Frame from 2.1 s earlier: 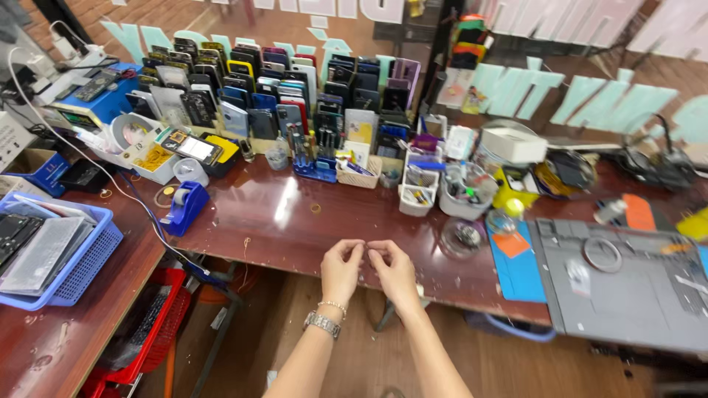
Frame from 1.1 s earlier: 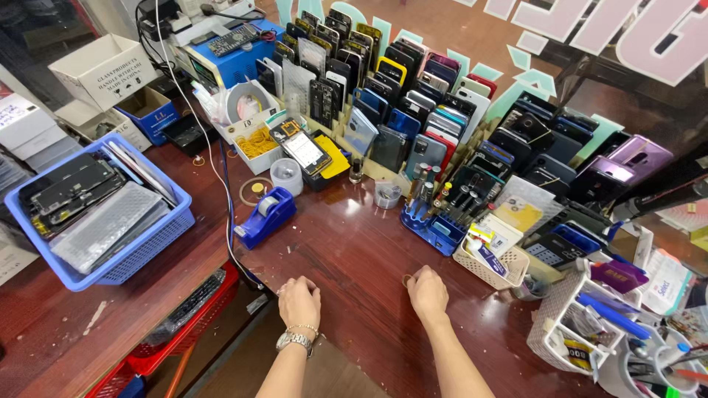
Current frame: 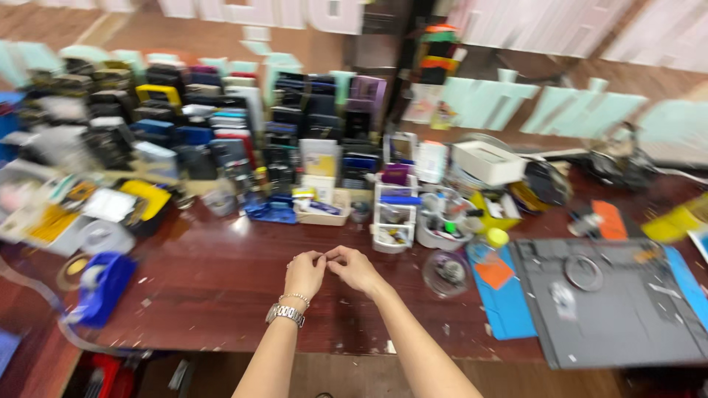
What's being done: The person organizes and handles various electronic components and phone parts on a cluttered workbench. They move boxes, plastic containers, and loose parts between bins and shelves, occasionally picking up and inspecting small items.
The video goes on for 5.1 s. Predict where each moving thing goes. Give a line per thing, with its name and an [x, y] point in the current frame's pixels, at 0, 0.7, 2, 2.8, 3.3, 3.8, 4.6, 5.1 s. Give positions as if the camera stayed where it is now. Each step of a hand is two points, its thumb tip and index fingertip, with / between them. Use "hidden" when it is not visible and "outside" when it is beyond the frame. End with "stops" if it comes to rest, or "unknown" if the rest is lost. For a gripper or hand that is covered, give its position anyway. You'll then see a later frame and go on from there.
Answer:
gray silicone repair mat: [603, 301] [603, 301] [603, 301] [603, 301] [603, 301] [607, 308] [629, 299] [548, 326]
small clear plastic bags of parts: [563, 300] [563, 300] [567, 299] [570, 294] [274, 291] stops
left hand: [323, 256]/[323, 256] [506, 267]/[499, 261] [572, 295]/[553, 279] [571, 296]/[555, 287] [533, 296]/[505, 293] [506, 286]/[493, 283] [514, 281]/[507, 276] [427, 314]/[419, 308]
right hand: [331, 264]/[327, 258] [513, 275]/[507, 269] [610, 296]/[602, 292] [589, 297]/[581, 289] [667, 281]/[670, 277] [686, 289]/[691, 283] [705, 275]/[700, 266] [611, 281]/[607, 271]

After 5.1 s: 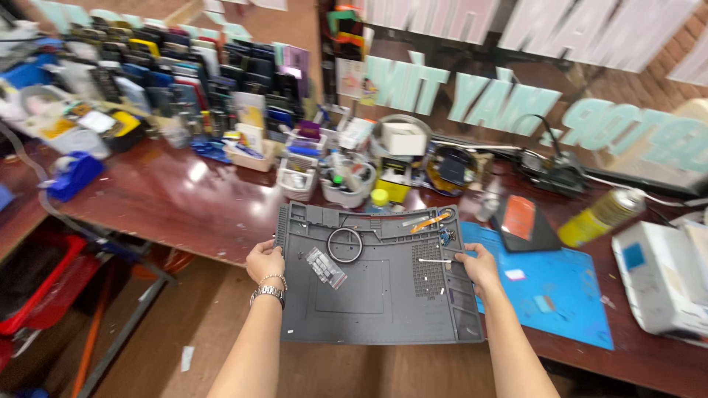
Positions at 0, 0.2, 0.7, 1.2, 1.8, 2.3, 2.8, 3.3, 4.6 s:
gray silicone repair mat: [376, 276] [331, 271] [261, 251] [229, 229] [222, 228] [228, 234] stops
small clear plastic bags of parts: [326, 268] [326, 268] [326, 268] [326, 268] [326, 268] [326, 268] [187, 212] [200, 202] [234, 239]
thin tape roll: [345, 244] [345, 244] [345, 244] [345, 244] [345, 244] [345, 244] [345, 244] [345, 244] [195, 192]
left hand: [280, 248]/[275, 243] [229, 253]/[225, 249] [160, 242]/[155, 239] [133, 207]/[129, 204] [140, 176]/[139, 173] [170, 188]/[167, 183] [168, 197]/[165, 196] [167, 184]/[175, 182] [185, 199]/[188, 195]
right hand: [456, 255]/[459, 249] [406, 245]/[409, 238] [321, 213]/[325, 206] [279, 197]/[285, 193] [266, 214]/[273, 211] [262, 218]/[278, 207] [187, 202]/[195, 197] [182, 189]/[185, 190] [212, 209]/[219, 202]

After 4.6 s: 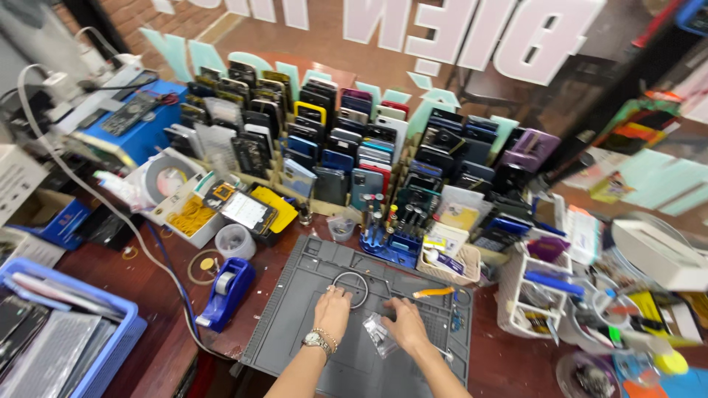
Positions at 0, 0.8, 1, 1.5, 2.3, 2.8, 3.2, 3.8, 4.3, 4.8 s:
small clear plastic bags of parts: [379, 334] hidden hidden hidden hidden hidden [368, 321] [375, 314] [385, 301] [430, 303]
thin tape roll: [351, 290] [243, 224] [205, 193] [185, 190] [168, 171] stops
left hand: [346, 305]/[348, 299] [207, 231]/[204, 226] [169, 193]/[166, 189] [163, 190]/[158, 184] [281, 228]/[281, 225] [374, 308]/[371, 303] [362, 317]/[352, 298] [367, 308]/[363, 306] [374, 300]/[378, 290] [403, 304]/[406, 297]
right hand: [384, 321]/[387, 307] [249, 223]/[243, 211] [208, 189]/[199, 168] [191, 189]/[189, 169] [295, 228]/[294, 220] [413, 295]/[415, 288] [397, 334]/[400, 323] [383, 318]/[385, 307] [397, 295]/[394, 291] [449, 302]/[443, 294]

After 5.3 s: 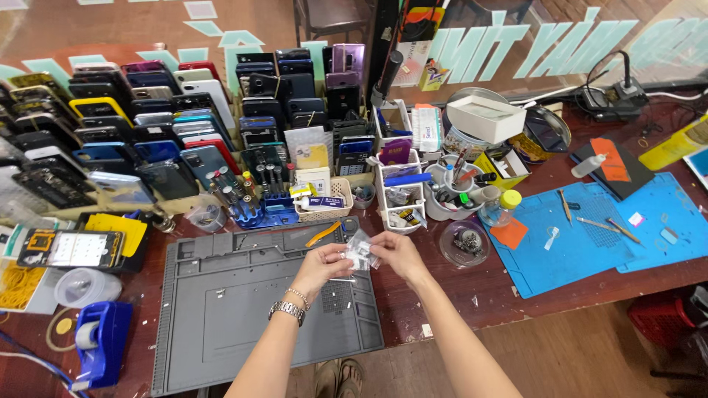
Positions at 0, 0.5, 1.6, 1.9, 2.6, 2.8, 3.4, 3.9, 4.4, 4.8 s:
small clear plastic bags of parts: [361, 251] [372, 258] [401, 249] [403, 241] [411, 242] [411, 242] [411, 242] [411, 242] [400, 253] [402, 246]
round clear plastic dish of small parts: [465, 243] [465, 243] [465, 243] [465, 243] [467, 236] [468, 244] [437, 269] [389, 275] [374, 278] [375, 271]
left hand: [349, 261]/[351, 251] [360, 257]/[367, 246] [398, 219]/[390, 222] [396, 223]/[387, 232] [448, 241]/[435, 233] [450, 249]/[442, 238] [410, 273]/[404, 262] [364, 273]/[360, 266] [349, 276]/[346, 267] [351, 269]/[349, 260]
right hand: [372, 248]/[368, 244] [379, 257]/[380, 256] [404, 252]/[405, 255] [409, 240]/[416, 239] [497, 243]/[497, 244] [491, 257]/[490, 248] [455, 268]/[457, 262] [408, 270]/[412, 271] [396, 251]/[409, 255] [399, 244]/[401, 241]

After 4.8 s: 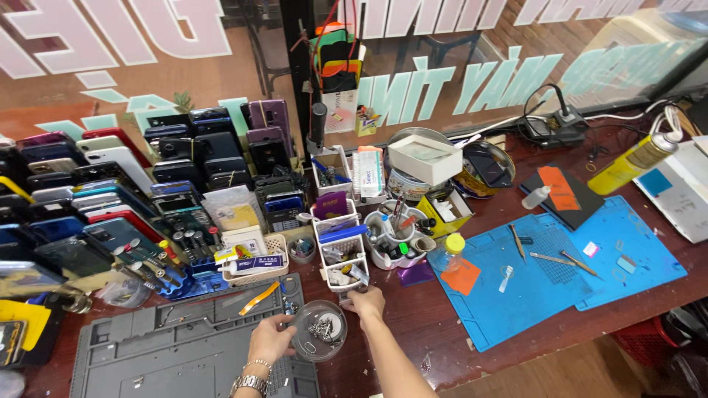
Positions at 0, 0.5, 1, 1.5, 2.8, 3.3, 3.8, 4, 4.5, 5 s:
small clear plastic bags of parts: [350, 296] [391, 289] [428, 282] [496, 250] hidden hidden hidden [415, 296] [515, 268] [520, 255]
round clear plastic dish of small parts: [319, 329] [351, 314] [396, 288] [388, 289] stops
small yellow tin box: [445, 210] [445, 210] [445, 210] [445, 210] [485, 271] [344, 336] [336, 304] stops
slim brown-handled blade tool: [517, 240] [517, 240] [517, 240] [517, 240] [517, 240] [517, 240] [517, 240] [517, 240] [517, 240] [526, 228]
left hand: [294, 329]/[293, 318] [328, 312]/[328, 303] [383, 284]/[371, 279] [480, 246]/[475, 246] [481, 268]/[469, 266] [329, 338]/[320, 334] [325, 310]/[310, 293] [394, 297]/[389, 281] [509, 266]/[513, 264] [521, 236]/[509, 238]
right hand: [349, 293]/[352, 289] [395, 289]/[394, 282] [429, 282]/[428, 279] [488, 250]/[475, 247] [507, 261]/[512, 265] [364, 329]/[374, 325] [362, 306]/[368, 307] [405, 292]/[399, 285] [515, 274]/[517, 243] [590, 259]/[583, 248]

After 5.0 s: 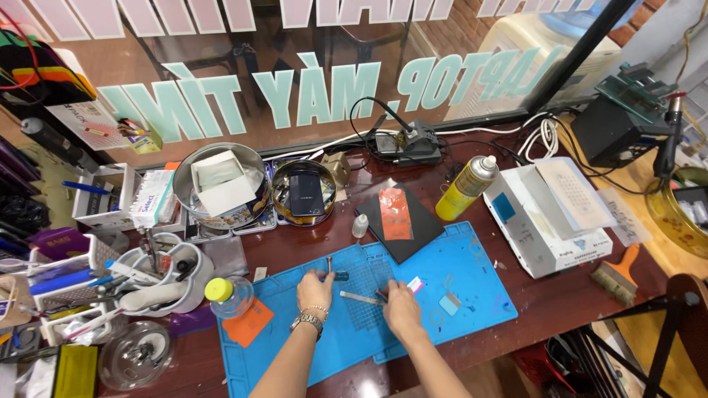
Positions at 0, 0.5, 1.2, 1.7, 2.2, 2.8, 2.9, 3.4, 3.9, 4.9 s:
small clear plastic bags of parts: [301, 301] [318, 286] [94, 374] outside outside outside outside outside [9, 308] [40, 313]
slim brown-handled blade tool: [330, 265] [333, 272] [100, 355] outside outside outside outside outside outside hidden
slim metal hand tool: [382, 295] [354, 279] [130, 339] outside outside outside outside outside [69, 276] hidden
left hand: [331, 273]/[321, 275] [334, 281]/[336, 284] [120, 365]/[123, 364] outside outside outside outside outside [22, 314]/[33, 309] [54, 326]/[55, 299]
right hand: [392, 302]/[388, 289] [353, 279]/[355, 274] [117, 353]/[115, 353] outside outside outside outside outside [39, 282]/[52, 275] [84, 285]/[87, 272]

